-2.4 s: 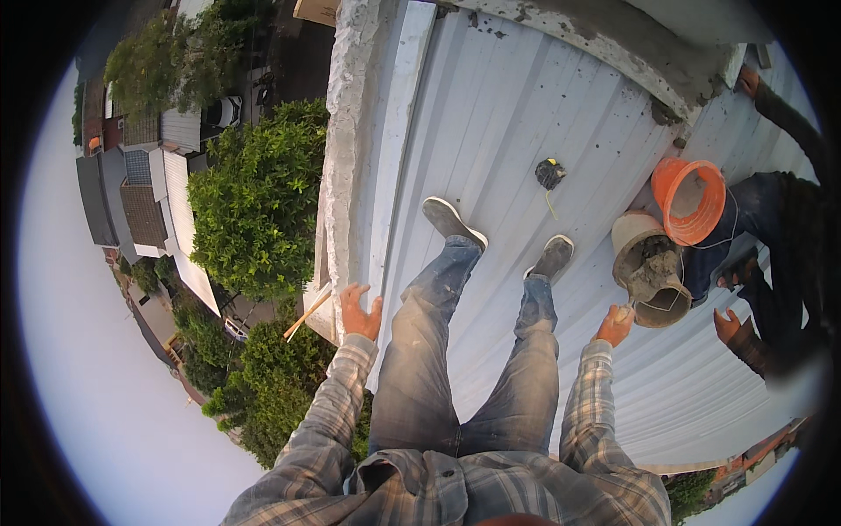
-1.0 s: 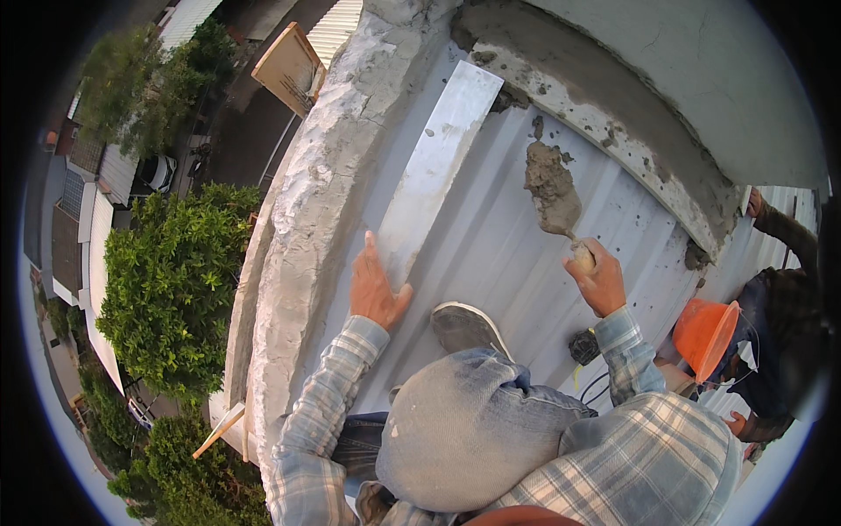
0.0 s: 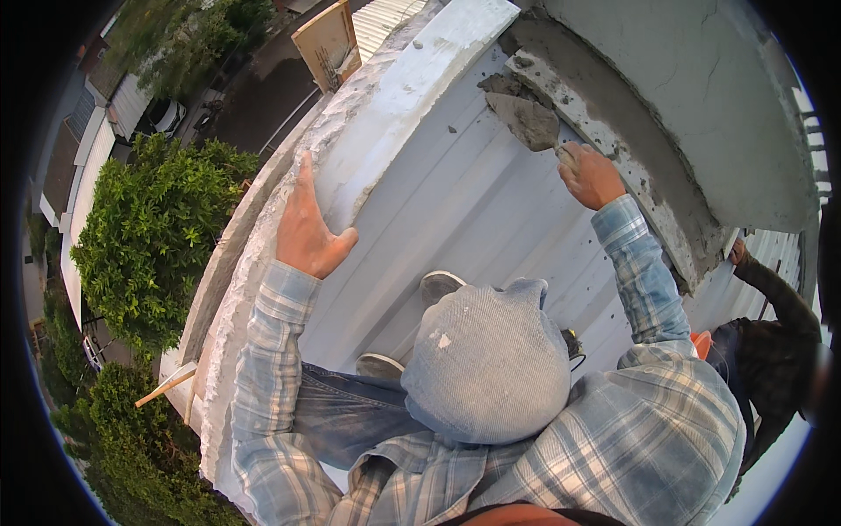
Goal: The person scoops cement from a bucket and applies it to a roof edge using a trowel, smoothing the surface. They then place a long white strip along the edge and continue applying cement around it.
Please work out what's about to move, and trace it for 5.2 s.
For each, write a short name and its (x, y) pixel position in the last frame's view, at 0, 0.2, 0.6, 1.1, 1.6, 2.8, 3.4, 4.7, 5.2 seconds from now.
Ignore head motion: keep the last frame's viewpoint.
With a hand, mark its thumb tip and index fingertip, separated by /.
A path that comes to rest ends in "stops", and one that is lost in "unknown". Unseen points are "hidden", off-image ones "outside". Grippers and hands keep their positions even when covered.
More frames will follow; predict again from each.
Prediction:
wooden-handled trowel: (536, 129) (541, 116) (543, 142) (555, 204) (553, 205) (586, 95) (587, 90) (587, 104) (570, 106)
long white strip: (388, 118) (390, 123) (422, 130) (441, 142) (449, 149) (451, 152) (450, 151) (454, 169) (449, 156)
left hand: (344, 229)/(303, 153) (344, 227)/(307, 152) (373, 233)/(348, 167) (391, 235)/(371, 178) (400, 239)/(381, 184) (410, 244)/(391, 190) (411, 242)/(392, 189) (425, 231)/(413, 177) (437, 213)/(412, 166)
right hand: (562, 164)/(566, 154) (562, 156)/(568, 143) (557, 177)/(561, 187) (542, 236)/(546, 241) (539, 241)/(545, 242) (533, 80)/(543, 76) (535, 78)/(545, 71) (549, 82)/(554, 78) (512, 86)/(515, 79)

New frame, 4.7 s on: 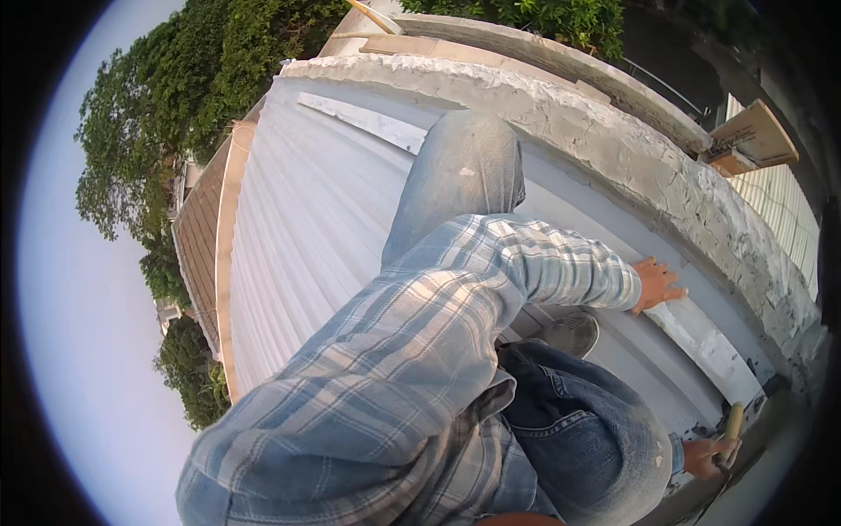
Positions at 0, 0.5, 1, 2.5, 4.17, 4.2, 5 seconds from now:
wooden-handled trowel: (727, 460) (728, 443) (700, 484) (728, 483) outside outside (430, 498)
long white strip: (690, 335) (700, 326) (710, 350) (725, 353) (731, 315) (725, 324) (732, 325)
left hand: (633, 309)/(681, 290) (649, 317)/(689, 286) (673, 342)/(710, 316) (680, 340)/(723, 317) (674, 300)/(724, 281) (672, 302)/(722, 283) (680, 302)/(729, 283)
right hand: (748, 428)/(751, 427) (751, 392)/(756, 389) (725, 460)/(728, 457) (749, 440)/(749, 441) outside outside (418, 497)/(415, 492)

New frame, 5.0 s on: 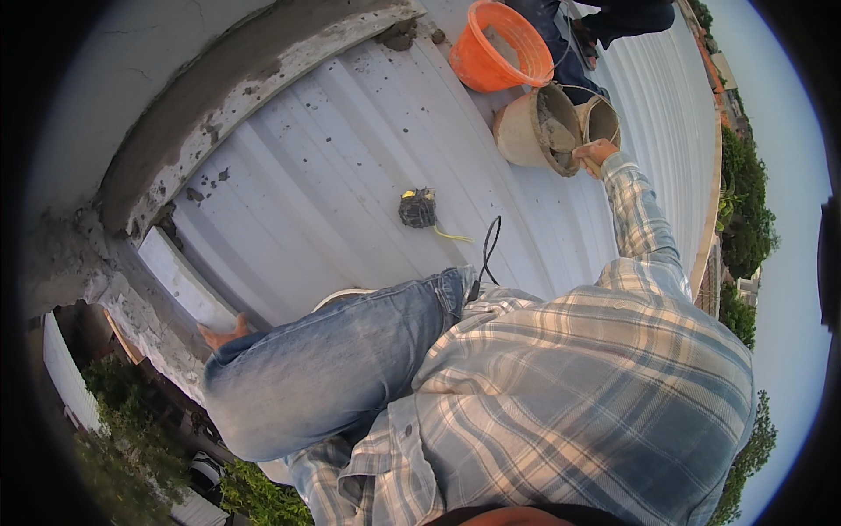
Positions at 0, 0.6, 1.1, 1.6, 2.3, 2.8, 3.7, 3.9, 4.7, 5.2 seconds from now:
wooden-handled trowel: (565, 142) (521, 100) (185, 221) (192, 207) (473, 24) (507, 47) (280, 129) (195, 216) (168, 235) (180, 223)
long white strip: (188, 283) (181, 305) (159, 314) (160, 315) (167, 313) (164, 318) (167, 316) (165, 314) stops
left hand: (239, 319)/(194, 322) (236, 337)/(192, 347) (218, 349)/(174, 361) (219, 348)/(177, 359) (226, 343)/(186, 352) (224, 345)/(186, 354) (221, 347)/(181, 359) (220, 345)/(180, 358) (222, 341)/(181, 355) (223, 338)/(182, 352)
right hand: (577, 151)/(579, 159) (547, 123)/(553, 129) (201, 201)/(215, 202) (217, 197)/(226, 182) (501, 45)/(517, 46) (526, 58)/(532, 53) (315, 123)/(334, 124) (221, 198)/(235, 195) (186, 218)/(196, 211) (195, 208)/(208, 201)

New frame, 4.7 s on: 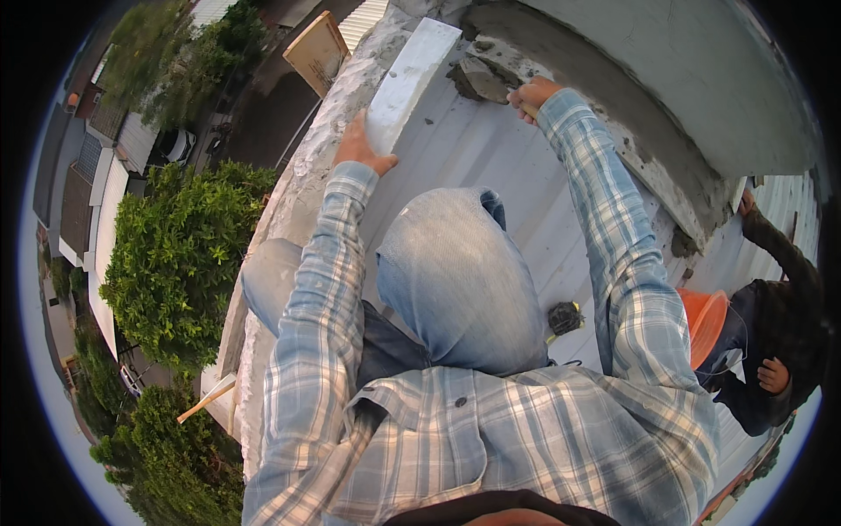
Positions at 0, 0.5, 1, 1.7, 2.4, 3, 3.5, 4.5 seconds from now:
wooden-handled trowel: (491, 83) (509, 96) (710, 269) (719, 342) (671, 257) (537, 103) (538, 119) (537, 48)
long white strip: (405, 89) (409, 87) (406, 89) (441, 102) (440, 111) (445, 115) (450, 114) (453, 120)
left hand: (392, 157)/(360, 110) (394, 157)/(362, 111) (392, 157)/(368, 110) (418, 168)/(391, 119) (424, 175)/(395, 127) (430, 179)/(403, 130) (434, 181)/(408, 132) (439, 183)/(417, 134)
right hand: (514, 101)/(521, 110) (529, 111)/(535, 122) (715, 297)/(706, 302) (709, 354)/(704, 358) (663, 278)/(658, 276) (544, 135)/(536, 135) (545, 149)/(537, 149) (505, 48)/(516, 45)

